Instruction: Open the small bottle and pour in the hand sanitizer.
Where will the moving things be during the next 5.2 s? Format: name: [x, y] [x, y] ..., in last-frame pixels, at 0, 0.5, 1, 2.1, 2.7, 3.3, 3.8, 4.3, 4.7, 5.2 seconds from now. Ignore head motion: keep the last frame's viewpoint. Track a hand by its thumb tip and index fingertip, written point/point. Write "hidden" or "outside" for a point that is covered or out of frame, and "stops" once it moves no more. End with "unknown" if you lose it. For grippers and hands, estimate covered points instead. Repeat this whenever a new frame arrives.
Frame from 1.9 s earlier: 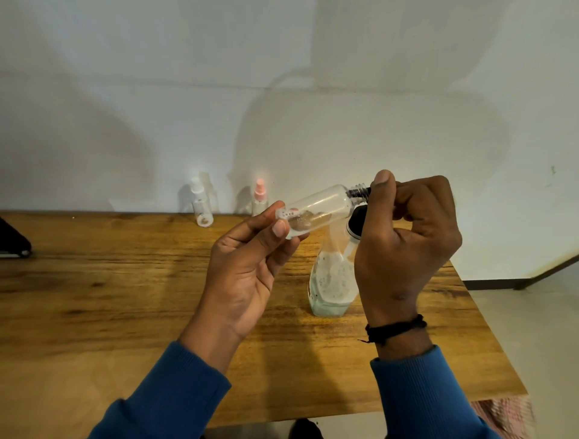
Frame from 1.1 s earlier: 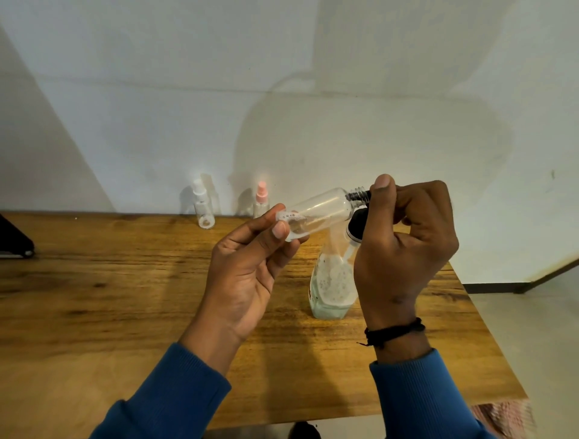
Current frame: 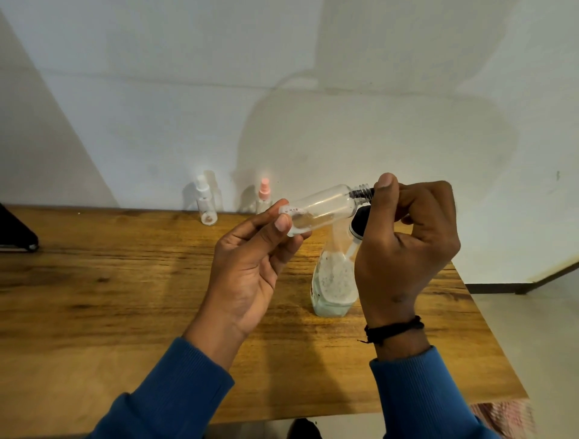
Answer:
right hand: [395, 182]/[381, 208] [396, 180]/[381, 205] [397, 179]/[386, 205] [400, 177]/[389, 204] [396, 182]/[385, 207] [399, 176]/[390, 202] [402, 174]/[387, 153] [397, 185]/[369, 187] stops

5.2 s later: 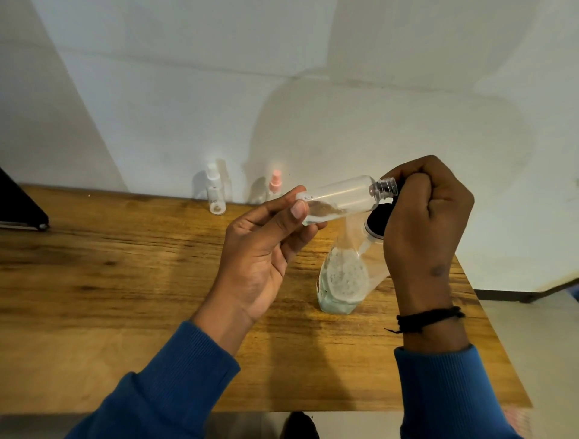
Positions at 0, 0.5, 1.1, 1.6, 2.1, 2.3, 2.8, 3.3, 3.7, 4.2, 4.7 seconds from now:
right hand: [414, 184]/[384, 184] [415, 185]/[386, 186] [408, 188]/[383, 187] [410, 187]/[385, 191] [416, 186]/[392, 190] [416, 189]/[396, 194] [411, 188]/[389, 193] [412, 185]/[391, 191] [411, 186]/[391, 193] [416, 184]/[397, 190] [409, 185]/[389, 191]

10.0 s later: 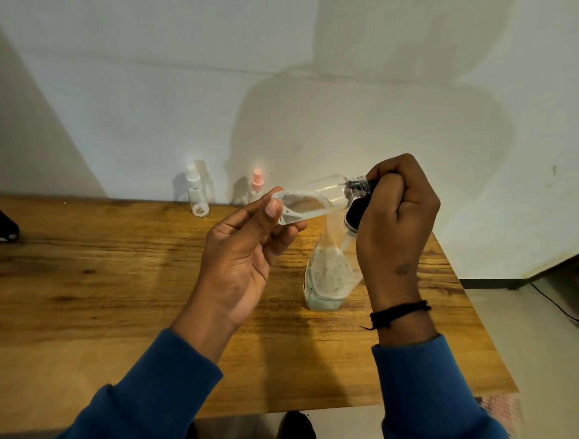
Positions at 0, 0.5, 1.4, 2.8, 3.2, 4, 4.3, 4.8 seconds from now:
left hand: [273, 206]/[284, 193] [274, 206]/[283, 194] [275, 206]/[286, 193] [280, 208]/[287, 194] [280, 210]/[283, 195] stops

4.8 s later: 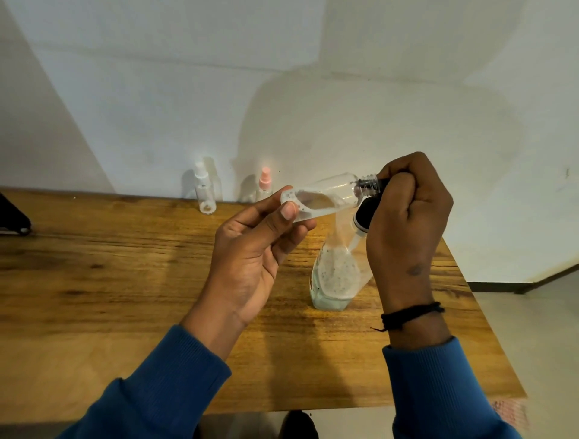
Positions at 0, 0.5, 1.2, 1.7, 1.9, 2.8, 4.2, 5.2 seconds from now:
left hand: [292, 211]/[295, 195] [291, 211]/[296, 195] [290, 210]/[295, 194] [293, 211]/[298, 196] [292, 210]/[297, 194] [288, 204]/[293, 203] [285, 202]/[294, 202] [282, 199]/[294, 201]

